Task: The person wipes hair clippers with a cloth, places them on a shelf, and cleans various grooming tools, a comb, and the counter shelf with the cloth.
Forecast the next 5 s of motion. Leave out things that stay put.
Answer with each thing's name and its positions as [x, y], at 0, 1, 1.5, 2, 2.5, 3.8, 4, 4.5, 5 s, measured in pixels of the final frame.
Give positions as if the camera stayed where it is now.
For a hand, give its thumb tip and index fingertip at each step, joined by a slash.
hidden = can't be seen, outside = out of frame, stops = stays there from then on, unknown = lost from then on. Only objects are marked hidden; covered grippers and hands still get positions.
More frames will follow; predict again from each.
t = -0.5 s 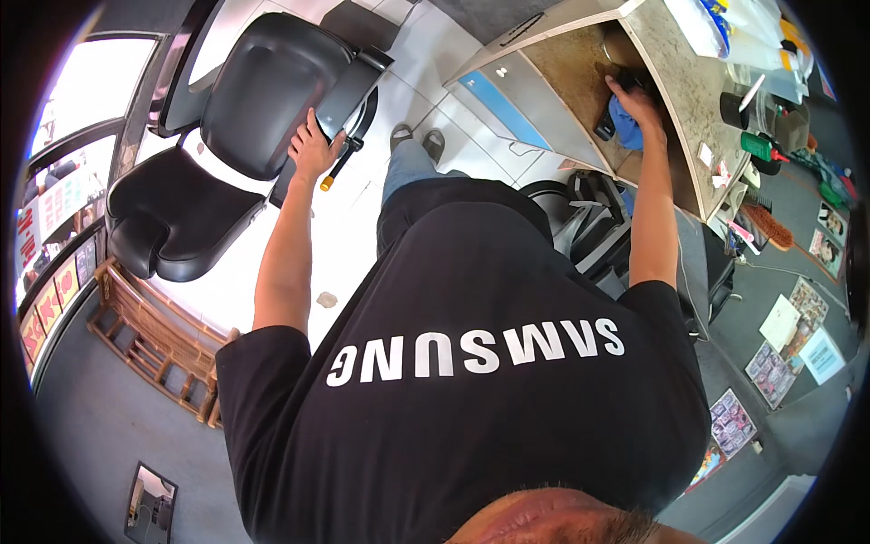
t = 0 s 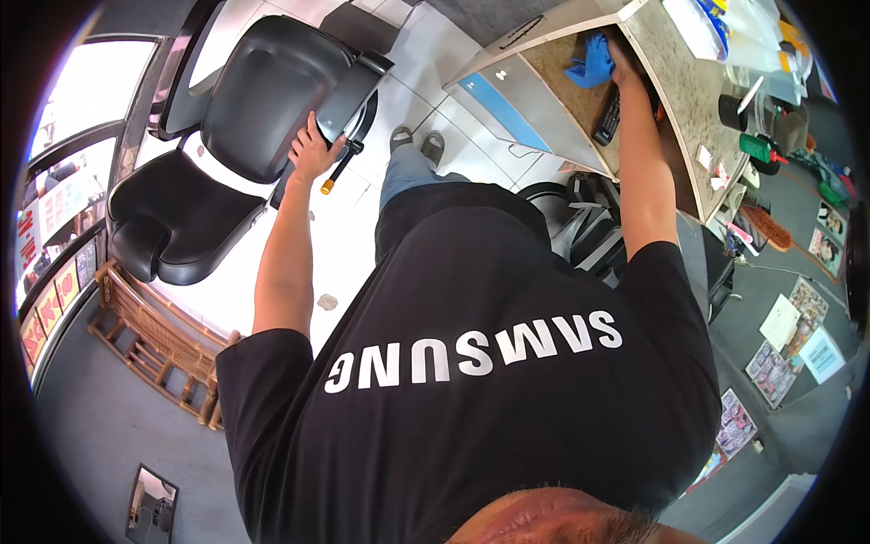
blue cloth: [591, 63] [572, 55] [559, 50] [573, 49] [562, 83] [593, 67] [538, 57] [600, 63] [590, 58]
right hand: [602, 28]/[607, 26] [577, 11]/[585, 5] [566, 52]/[566, 41] [584, 27]/[591, 23] [577, 74]/[570, 64] [592, 46]/[599, 46] [552, 64]/[549, 52] [598, 70]/[610, 62] [593, 64]/[602, 56]

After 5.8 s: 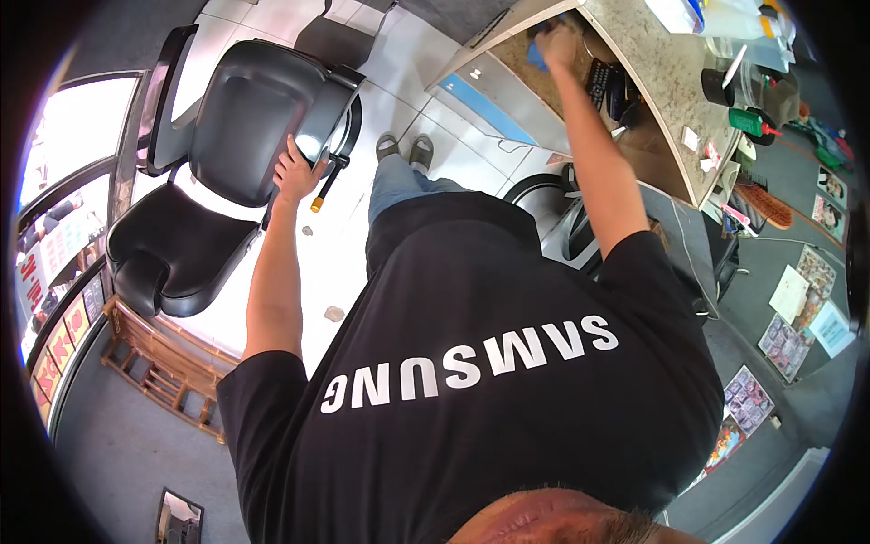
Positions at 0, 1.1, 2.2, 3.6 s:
blue cloth: [537, 54] [540, 28] [539, 270] [502, 250]
left hand: [324, 162]/[288, 137] [325, 164]/[286, 136] [338, 169]/[315, 150] [485, 228]/[485, 215]
right hand: [538, 28]/[546, 26] [544, 35]/[540, 23] [535, 253]/[534, 252] [502, 265]/[502, 254]

